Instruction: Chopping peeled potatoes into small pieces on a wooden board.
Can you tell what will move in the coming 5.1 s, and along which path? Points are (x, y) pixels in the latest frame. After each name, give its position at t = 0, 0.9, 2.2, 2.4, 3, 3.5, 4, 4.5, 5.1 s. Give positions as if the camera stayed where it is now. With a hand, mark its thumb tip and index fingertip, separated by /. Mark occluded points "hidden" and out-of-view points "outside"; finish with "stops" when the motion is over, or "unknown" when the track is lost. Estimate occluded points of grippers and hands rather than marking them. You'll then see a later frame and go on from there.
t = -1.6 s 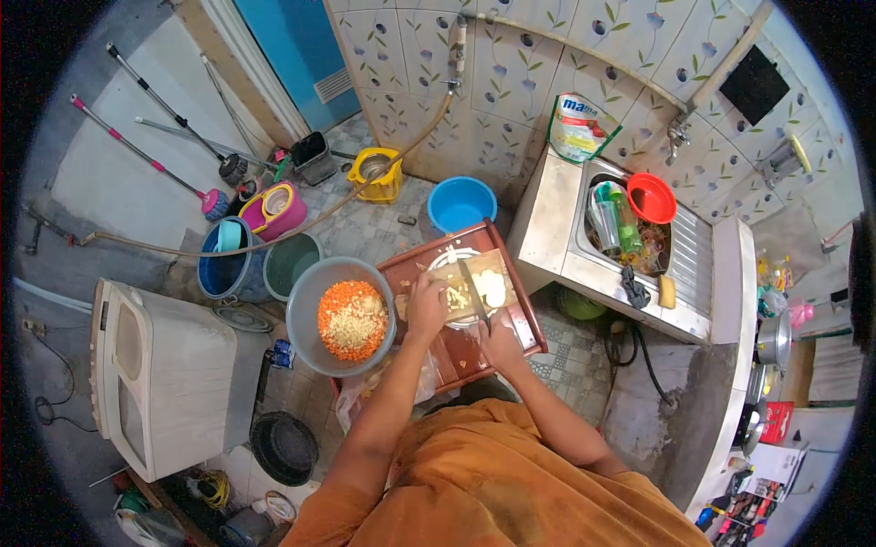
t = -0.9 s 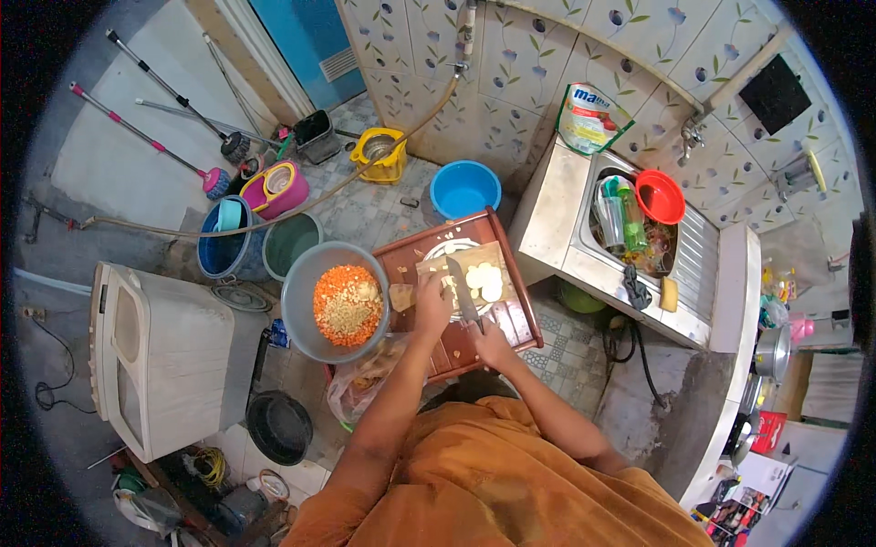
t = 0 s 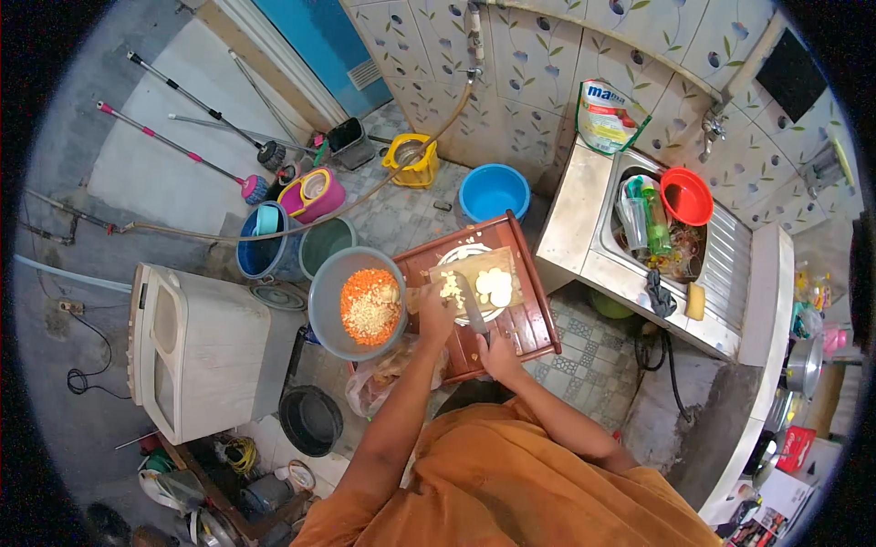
kitchen knife with black handle: (474, 309) (472, 310) (392, 324) (375, 327) (477, 313) (483, 328) (468, 311) (473, 307) (477, 309)
pile of diced potato: (450, 287) (453, 290) (366, 303) (350, 307) hidden hidden hidden hidden hidden
left hand: (451, 299)/(442, 281) (450, 293)/(445, 281) (384, 307)/(361, 298) (359, 303)/(348, 301) (388, 295)/(382, 282) (449, 285)/(455, 271) (455, 307)/(459, 285) (457, 302)/(456, 283) (463, 304)/(456, 289)
right hand: (478, 336)/(489, 330) (481, 333)/(489, 327) (399, 335)/(411, 344) (381, 337)/(394, 344) (477, 344)/(486, 349) (472, 357)/(479, 361) (464, 338)/(473, 339) (479, 339)/(487, 328) (484, 330)/(490, 325)

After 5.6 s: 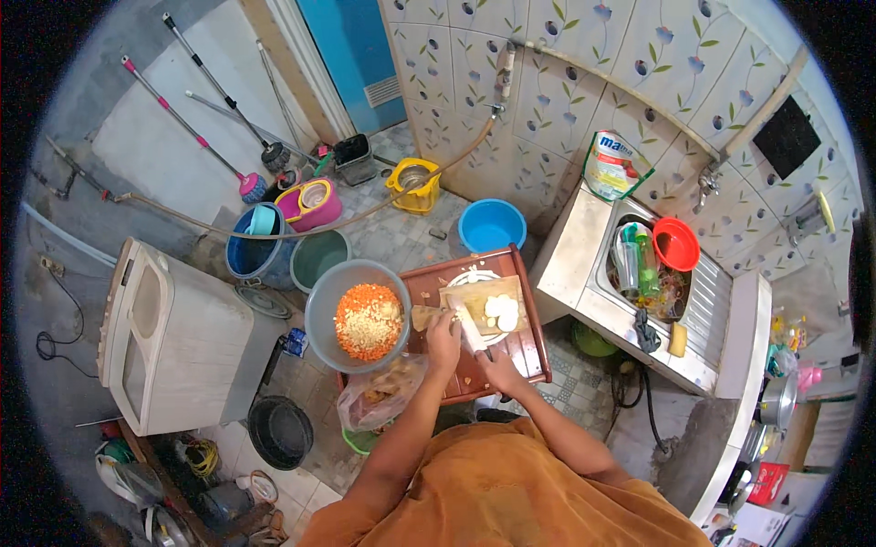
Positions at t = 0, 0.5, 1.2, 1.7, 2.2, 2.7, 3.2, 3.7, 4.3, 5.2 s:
kitchen knife with black handle: (471, 331) (399, 341) (433, 336) (542, 348) (539, 343) (498, 333) (475, 328) (479, 343) (476, 341) (481, 353)
small bunch of potato bits: (457, 313) (380, 316) hidden hidden hidden hidden hidden hidden hidden hidden
peeled potato slice: hidden hidden hidden (488, 306) (488, 306) (458, 311) (462, 317) stops
left hand: (455, 323)/(452, 311) (382, 319)/(370, 315) (403, 302)/(403, 292) (483, 278)/(473, 263) (468, 275)/(459, 273) (455, 307)/(455, 302) (457, 317)/(456, 317) stops
right hand: (478, 350)/(480, 348) (402, 347)/(414, 356) (445, 359)/(455, 356) (545, 370)/(548, 374) (546, 369)/(549, 382) (513, 367)/(516, 354) (488, 357)/(490, 350) (494, 378)/(497, 372) (490, 371)/(492, 356) (495, 388)/(499, 383)

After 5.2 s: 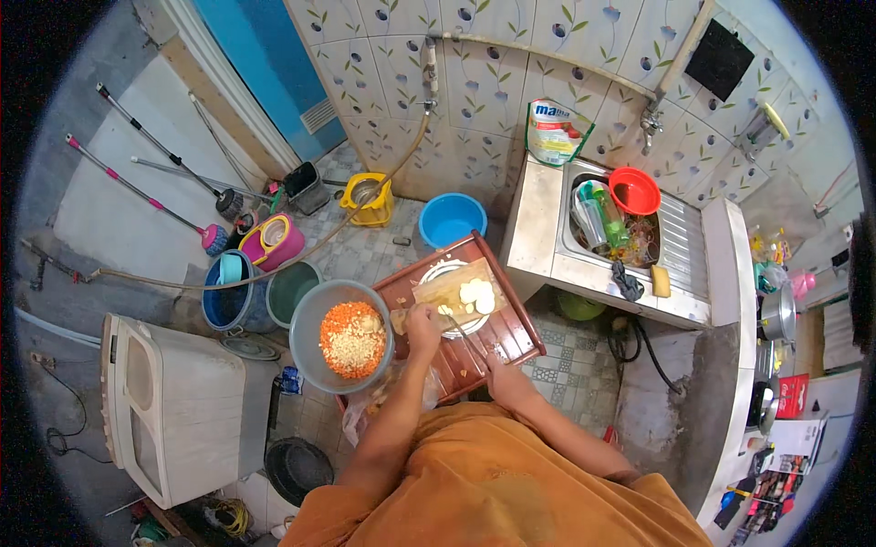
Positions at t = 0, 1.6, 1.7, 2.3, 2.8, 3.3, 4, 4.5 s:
kitchen knife with black handle: (468, 341) (464, 316) (459, 313) (451, 316) (444, 302) (445, 316) (467, 303) (437, 331)
peeled potato slice: (443, 310) (444, 307) (443, 307) (440, 310) (440, 311) (441, 309) (442, 306) (422, 314)
right hand: (491, 371)/(494, 365) (477, 346)/(480, 339) (472, 341)/(476, 335) (464, 346)/(466, 344) (460, 331)/(462, 327) (456, 347)/(460, 341) (473, 333)/(478, 329) (444, 358)/(448, 348)

